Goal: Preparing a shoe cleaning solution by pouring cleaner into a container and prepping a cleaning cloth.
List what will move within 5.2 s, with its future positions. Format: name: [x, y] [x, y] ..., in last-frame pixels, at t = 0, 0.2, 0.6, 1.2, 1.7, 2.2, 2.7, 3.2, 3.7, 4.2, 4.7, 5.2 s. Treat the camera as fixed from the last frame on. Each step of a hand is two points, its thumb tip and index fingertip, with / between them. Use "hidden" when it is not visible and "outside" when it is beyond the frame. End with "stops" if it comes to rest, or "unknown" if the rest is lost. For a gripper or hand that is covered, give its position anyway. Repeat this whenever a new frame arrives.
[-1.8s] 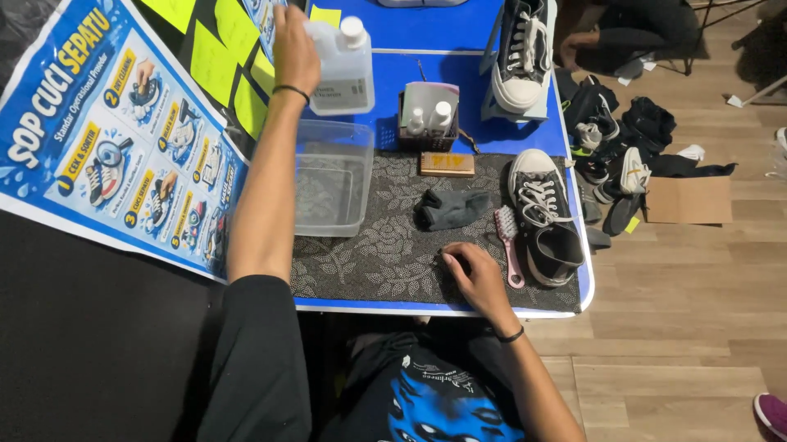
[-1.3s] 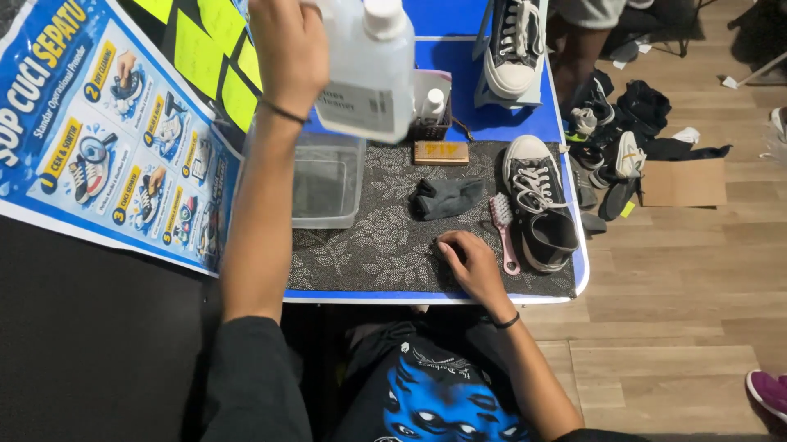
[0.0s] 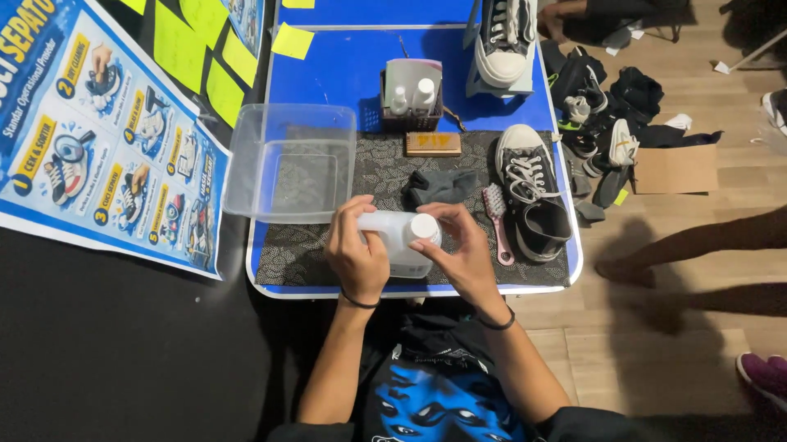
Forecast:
white screw cap: [424, 227] [425, 224] [424, 226] [423, 229] [423, 229] [424, 230] [425, 228] [424, 230] [445, 219] [473, 208] stops
right hand: [409, 244]/[425, 216] [412, 239]/[424, 214] [416, 236]/[420, 211] [404, 237]/[418, 217] [411, 242]/[425, 217] [417, 245]/[439, 186] [396, 256]/[426, 185] [428, 242]/[444, 182] [457, 224]/[461, 185] [493, 208]/[479, 184] [498, 205]/[474, 186] [488, 211]/[480, 186]

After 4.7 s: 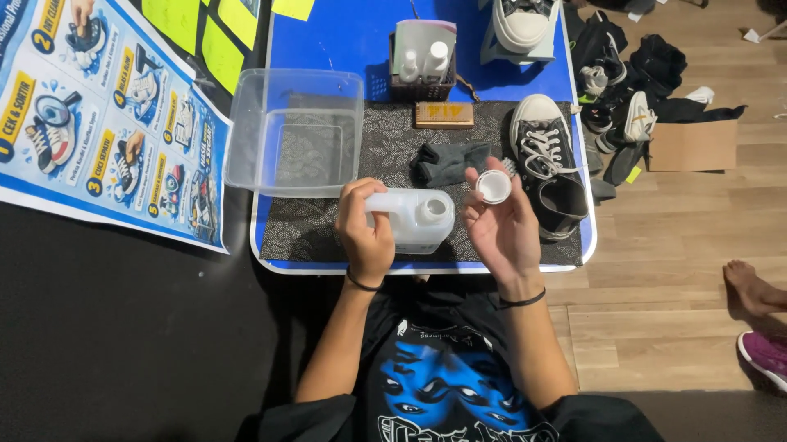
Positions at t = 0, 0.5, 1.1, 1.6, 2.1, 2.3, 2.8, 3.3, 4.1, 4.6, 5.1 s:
translucent white shoe cleaner jug: [411, 220] [411, 219] [412, 219] [411, 219] [408, 218] [408, 217] [421, 210] [416, 210] [405, 207] [389, 213] [392, 215]
white screw cap: [493, 187] [488, 185] [485, 187] [482, 194] [475, 203] [477, 202] [487, 198] [475, 198] [471, 184] [504, 157] [476, 179]
white plastic seal ring: hidden hidden hidden [476, 208] [464, 213] [465, 213] hidden hidden [464, 217] [501, 199] [479, 211]
left hand: [366, 203]/[385, 197] [366, 205]/[385, 196] [371, 208]/[386, 188] [373, 210]/[384, 185] [388, 215]/[387, 189] [386, 203]/[386, 194] [412, 195]/[407, 186] [415, 187]/[405, 176] [396, 173]/[393, 167] [357, 180]/[362, 173] [367, 181]/[371, 175]
right hand: [515, 179]/[489, 159] [504, 186]/[495, 159] [500, 193]/[488, 168] [492, 201]/[480, 176] [476, 213]/[478, 185] [468, 217]/[478, 182] [484, 209]/[486, 181] [473, 209]/[476, 183] [479, 197]/[473, 162] [524, 172]/[479, 108] [489, 188]/[471, 163]

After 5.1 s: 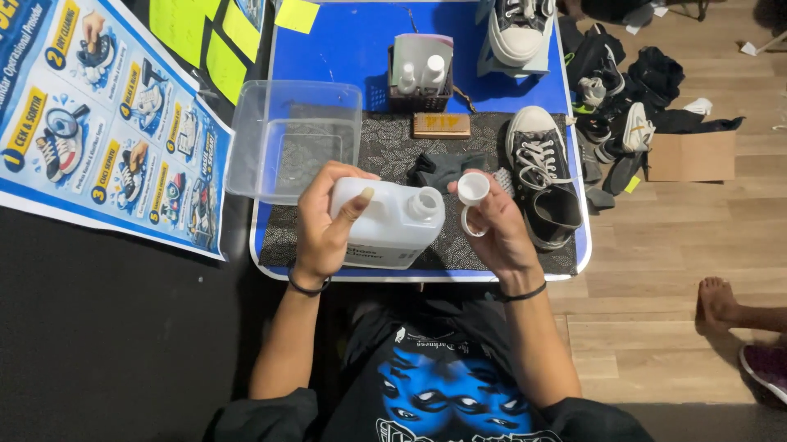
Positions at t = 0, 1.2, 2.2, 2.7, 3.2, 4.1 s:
translucent white shoe cleaner jug: [387, 222] [389, 210] [379, 208] [379, 209] [339, 205] [320, 227]
white screw cap: [472, 188] [456, 200] [446, 201] [446, 201] [411, 159] [306, 132]
white plastic seal ring: [475, 220] [456, 232] [444, 232] [446, 232] [418, 193] hidden
left hand: [364, 189]/[368, 184] [410, 176]/[399, 164] [425, 174]/[409, 161] [415, 177]/[402, 163] [321, 176]/[316, 170] [279, 225]/[284, 214]
right hand: [484, 197]/[467, 172] [463, 211]/[454, 186] [454, 211]/[443, 186] [455, 210]/[442, 185] [425, 165]/[403, 143] [314, 136]/[300, 127]

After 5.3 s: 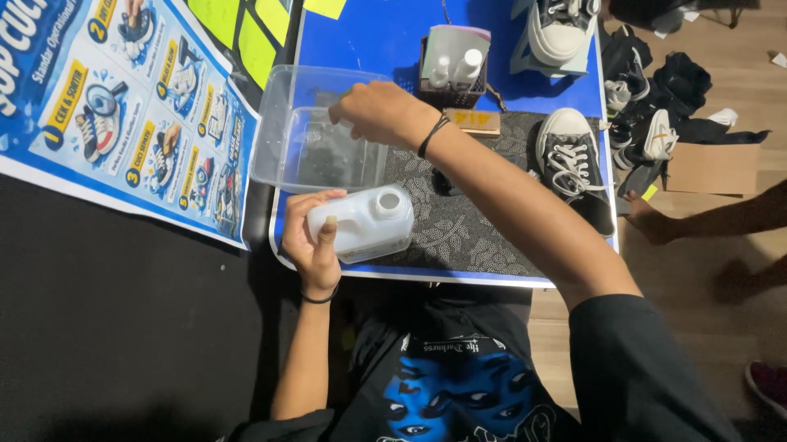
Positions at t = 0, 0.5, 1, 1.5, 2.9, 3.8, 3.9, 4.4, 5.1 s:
translucent white shoe cleaner jug: [363, 225] [362, 224] [367, 223] [369, 216] [379, 208] [376, 210] [375, 210] [365, 209] [348, 233]
white screw cap: [343, 120] [348, 124] [352, 128] [437, 154] [429, 177] [424, 181] [423, 181] [417, 167] [342, 111]
white plastic seal ring: hidden hidden hidden [446, 190] [428, 215] [423, 221] [423, 220] [420, 206] hidden
left hand: [331, 217]/[330, 208] [330, 219]/[328, 205] [332, 216]/[332, 203] [342, 192]/[341, 187] [399, 163]/[382, 156] [404, 161]/[385, 155] [404, 161]/[385, 154] [360, 167]/[347, 163] [312, 237]/[311, 221]
right hand: [351, 131]/[339, 123] [352, 138]/[336, 122] [353, 143]/[338, 122] [444, 158]/[431, 128] [439, 187]/[427, 166] [434, 191]/[421, 169] [433, 192]/[420, 171] [429, 176]/[414, 156] [344, 124]/[330, 104]

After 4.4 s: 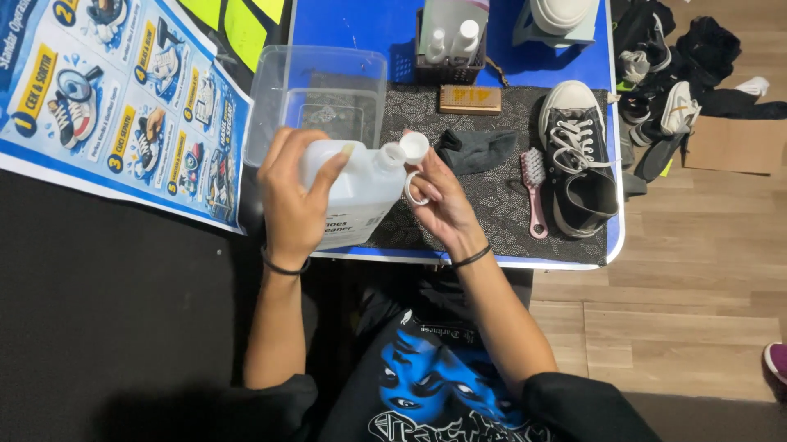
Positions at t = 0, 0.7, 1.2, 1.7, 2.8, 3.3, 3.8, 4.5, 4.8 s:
translucent white shoe cleaner jug: [352, 192] [336, 216] [364, 215] [391, 207] [417, 201] [412, 200] [412, 201] [423, 210] [421, 208]
white screw cap: [413, 147] [334, 91] [337, 106] [406, 103] [449, 184] hidden hidden hidden hidden
white plastic seal ring: [417, 188] hidden hidden hidden hidden [471, 157] [466, 172] [462, 183] [462, 176]
left hand: [344, 148]/[332, 144] [298, 220]/[300, 205] [329, 218]/[328, 203] [361, 203]/[360, 189] [395, 187]/[399, 174] [394, 184]/[399, 173] [394, 184]/[397, 177] [433, 195]/[463, 169] [439, 197]/[450, 185]
right hand: [425, 156]/[410, 136] [337, 105]/[322, 85] [342, 121]/[329, 101] [402, 118]/[393, 93] [442, 202]/[429, 178] [446, 221]/[445, 205] [458, 240]/[437, 219] [459, 246]/[460, 233] [459, 243]/[457, 226]

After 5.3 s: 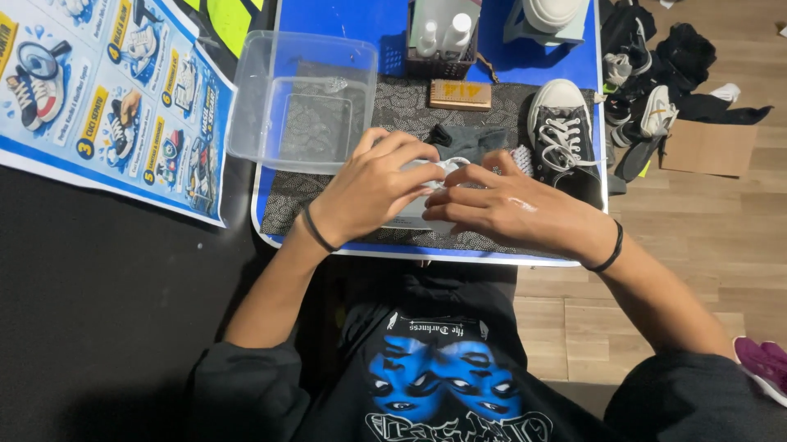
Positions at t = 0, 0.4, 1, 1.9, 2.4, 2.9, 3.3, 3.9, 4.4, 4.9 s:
white screw cap: hidden hidden [489, 172] [471, 171] [450, 174] stops
left hand: [428, 188]/[441, 176] [431, 182]/[433, 178] [448, 197]/[445, 160] [449, 205]/[440, 155] [379, 171]/[395, 154] stops
right hand: [448, 235]/[438, 217] [453, 236]/[438, 218] [492, 189]/[479, 158] [472, 189]/[465, 153] [444, 192]/[444, 161] [482, 157]/[474, 128] [465, 177]/[461, 139] [440, 194]/[431, 150] [438, 191]/[434, 139] [438, 193]/[428, 155]

